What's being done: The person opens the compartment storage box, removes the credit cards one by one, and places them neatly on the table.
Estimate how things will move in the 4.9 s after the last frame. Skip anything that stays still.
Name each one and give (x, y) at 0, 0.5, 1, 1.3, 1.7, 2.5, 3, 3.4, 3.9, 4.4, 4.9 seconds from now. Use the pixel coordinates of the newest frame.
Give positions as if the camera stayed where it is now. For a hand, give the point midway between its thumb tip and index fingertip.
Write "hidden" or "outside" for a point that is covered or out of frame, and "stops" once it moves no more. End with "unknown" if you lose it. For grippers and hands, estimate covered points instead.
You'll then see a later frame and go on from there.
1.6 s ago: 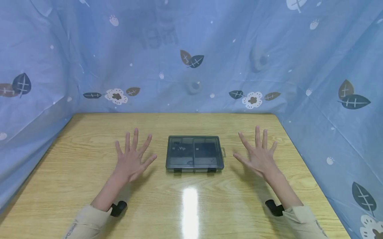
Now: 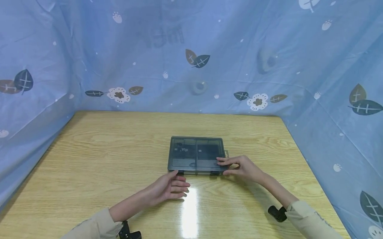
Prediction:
left hand: (182, 176) (184, 175) (185, 177) (184, 182) (200, 178) (217, 173) (219, 178) (210, 189) (178, 164) (173, 158) (174, 144)
right hand: (222, 171) (222, 171) (222, 171) (222, 171) (222, 171) (223, 172) (223, 171) (222, 171) (226, 169) (229, 164) (225, 171)

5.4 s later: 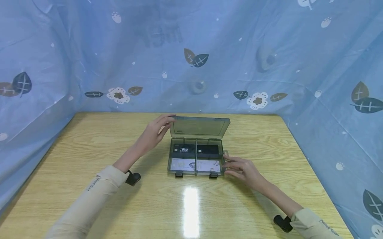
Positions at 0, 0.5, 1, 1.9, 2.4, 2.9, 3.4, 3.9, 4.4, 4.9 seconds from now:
left hand: (174, 124) (175, 119) (174, 119) (173, 126) (173, 127) (173, 128) (170, 129) (165, 139) (165, 148) (169, 163)

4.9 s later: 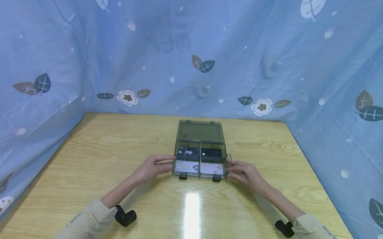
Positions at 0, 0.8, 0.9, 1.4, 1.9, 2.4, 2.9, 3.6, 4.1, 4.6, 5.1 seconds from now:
left hand: (174, 164) (179, 167) (179, 169) (178, 170) (179, 170) (178, 170) (180, 164) (186, 164) (184, 164) (183, 163) (179, 161)

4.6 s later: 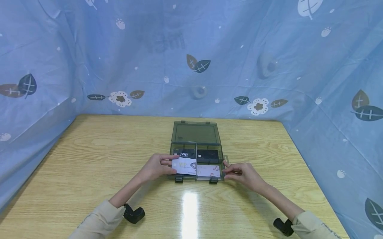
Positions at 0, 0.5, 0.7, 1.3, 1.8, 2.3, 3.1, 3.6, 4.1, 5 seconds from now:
white card with diamond design: (184, 166) (181, 165) (178, 166) (169, 165) (160, 163) (149, 158) (152, 144) (155, 136) (157, 134) (159, 133)
left hand: (178, 166) (174, 164) (171, 164) (161, 164) (153, 163) (142, 158) (145, 143) (148, 135) (150, 133) (153, 133)

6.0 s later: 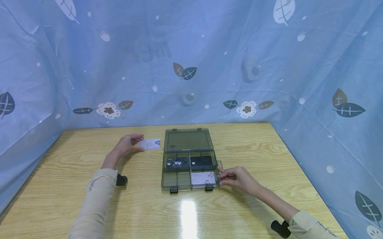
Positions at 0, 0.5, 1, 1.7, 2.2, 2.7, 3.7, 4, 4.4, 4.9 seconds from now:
left hand: (143, 143) (143, 143) (144, 143) (169, 162) (178, 171) (190, 175) (200, 177) (197, 183) (197, 186) (196, 180)

